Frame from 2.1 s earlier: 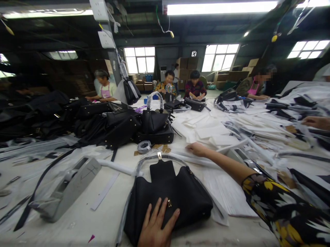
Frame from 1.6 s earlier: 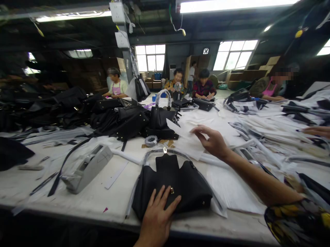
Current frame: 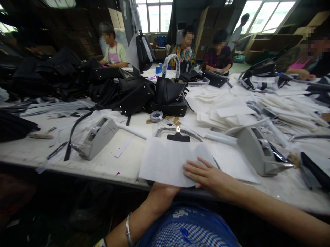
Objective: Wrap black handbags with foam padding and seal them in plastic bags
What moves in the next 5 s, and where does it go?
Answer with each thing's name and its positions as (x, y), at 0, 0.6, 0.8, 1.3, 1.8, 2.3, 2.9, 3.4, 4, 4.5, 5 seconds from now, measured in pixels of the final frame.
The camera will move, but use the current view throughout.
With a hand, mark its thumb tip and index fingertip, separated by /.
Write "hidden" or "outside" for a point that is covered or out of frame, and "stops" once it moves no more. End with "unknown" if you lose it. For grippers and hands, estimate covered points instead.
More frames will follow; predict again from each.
thin white foam sheet: (175, 163) (180, 163) (179, 165) (181, 166) (183, 164) (183, 165) (183, 165) (182, 165) (181, 155) stops
left hand: (179, 187)/(190, 178) (178, 186)/(188, 177) (177, 185)/(186, 175) (193, 197)/(197, 190) (179, 172)/(181, 161) (180, 172)/(181, 162) (179, 172)/(182, 163) (178, 176)/(181, 161) (176, 151)/(174, 145) (175, 153)/(172, 148) (175, 150)/(174, 145)
right hand: (197, 184)/(183, 173) (189, 176)/(190, 175) (186, 175)/(179, 166) (186, 175)/(178, 165) (188, 173)/(182, 166) (189, 173)/(182, 169) (192, 173)/(183, 170) (191, 175)/(182, 162) (192, 151)/(189, 147) (193, 149)/(192, 152) (193, 152)/(189, 147)

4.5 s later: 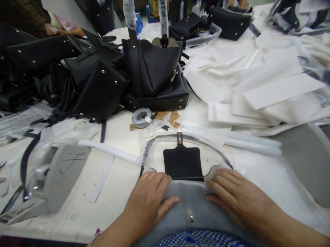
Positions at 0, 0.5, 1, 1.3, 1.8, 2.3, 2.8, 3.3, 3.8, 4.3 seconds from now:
thin white foam sheet: (190, 207) (189, 203) (189, 203) (191, 206) (190, 208) (190, 205) (197, 212) (203, 220) (202, 233) (204, 236)
left hand: (178, 197)/(172, 183) (177, 195)/(174, 181) (180, 190)/(176, 179) (185, 197)/(173, 188) (182, 198)/(174, 186) (177, 183)/(168, 182) (191, 234)/(186, 189) (192, 243)/(190, 195) (192, 244)/(188, 198) (193, 244)/(187, 201)
right hand: (208, 194)/(206, 191) (208, 192)/(200, 177) (202, 188)/(200, 179) (202, 189)/(208, 190) (202, 195)/(200, 181) (198, 182)/(207, 185) (198, 182)/(207, 184) (187, 157)/(189, 149) (200, 231)/(184, 229) (198, 235)/(189, 228)

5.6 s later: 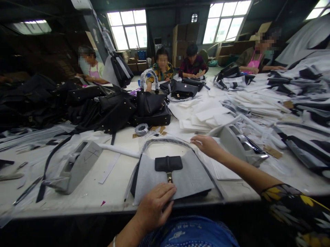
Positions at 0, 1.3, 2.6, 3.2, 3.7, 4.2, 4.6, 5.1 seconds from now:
thin white foam sheet: (173, 180) hidden (169, 180) (171, 186) (174, 186) (173, 184) (150, 173) (151, 173)
thick rectangular foam pad: hidden (185, 114) (167, 178) (170, 180) (172, 179) (172, 177) (174, 174) (174, 175)
white foam tube: (205, 142) (205, 142) (205, 142) (205, 142) (202, 142) (200, 141) (218, 179) hidden
right hand: (192, 142)/(190, 143) (193, 113)/(190, 111) (188, 185)/(171, 181) (196, 177)/(185, 173) (210, 146)/(207, 145) (215, 144)/(214, 144) (266, 181)/(251, 174) (200, 197)/(194, 192)

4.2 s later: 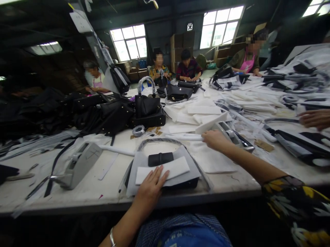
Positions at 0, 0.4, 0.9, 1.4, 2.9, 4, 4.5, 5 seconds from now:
thin white foam sheet: (164, 177) (143, 166) stops
thick rectangular foam pad: (163, 170) (165, 167) (164, 168) (162, 171) (156, 171) (150, 167) stops
white foam tube: (192, 138) (205, 171) hidden hidden (194, 177) hidden hidden hidden
left hand: (154, 186)/(168, 172) (157, 182)/(167, 169) (164, 188)/(168, 169) (160, 185)/(170, 172) (164, 185)/(169, 172) (154, 179)/(161, 166) stops
right hand: (204, 140)/(205, 140) (244, 168)/(232, 162) (187, 186)/(181, 182) (189, 182)/(179, 175) (191, 180)/(187, 172) (226, 154)/(225, 156) (223, 156)/(223, 158) (224, 154)/(221, 152)

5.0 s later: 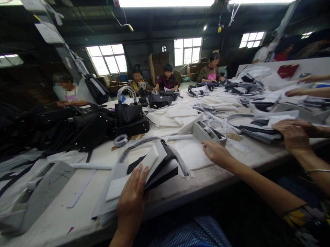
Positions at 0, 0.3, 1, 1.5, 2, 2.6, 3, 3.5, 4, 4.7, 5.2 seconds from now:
thick rectangular foam pad: (134, 175) (134, 174) (133, 173) (133, 172) (138, 174) (152, 183) stops
clear plastic strip: (199, 145) (198, 148) (187, 184) (180, 210) (175, 215) (167, 145) (165, 147) (158, 151) (168, 185) (171, 188) (170, 184)
left hand: (139, 187)/(146, 169) (139, 187)/(146, 168) (140, 185)/(145, 167) (142, 183)/(144, 167) (140, 188)/(151, 171) (160, 195)/(166, 186) (159, 194)/(165, 185) (158, 194)/(166, 182) (154, 193)/(162, 181) (157, 193)/(167, 182) (159, 194)/(168, 183)
right hand: (205, 148)/(203, 148) (203, 150)/(204, 153) (191, 188)/(188, 192) (165, 204)/(159, 181) (177, 156)/(173, 151) (169, 144)/(164, 145) (164, 148)/(163, 148) (164, 160)/(158, 158) (178, 198)/(171, 201) (159, 167)/(156, 162) (166, 163)/(169, 167)

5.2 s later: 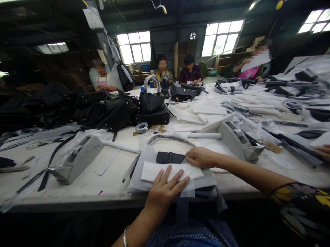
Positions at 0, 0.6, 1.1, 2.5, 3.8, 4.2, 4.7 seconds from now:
black handbag: (171, 169) (170, 161) stops
thick rectangular foam pad: (172, 172) (171, 162) (172, 161) (173, 163) stops
clear plastic strip: (188, 180) (188, 165) (185, 187) (183, 187) (186, 160) (188, 151) (189, 178)
left hand: (177, 186)/(189, 179) (177, 174)/(186, 164) (176, 174)/(187, 164) (183, 176)/(189, 166) (182, 176)/(187, 171) stops
right hand: (186, 158)/(188, 163) (195, 176)/(187, 173) (204, 192)/(194, 189) (199, 179)/(190, 175) (191, 163)/(186, 166) (188, 153)/(182, 152) (182, 154)/(185, 157)

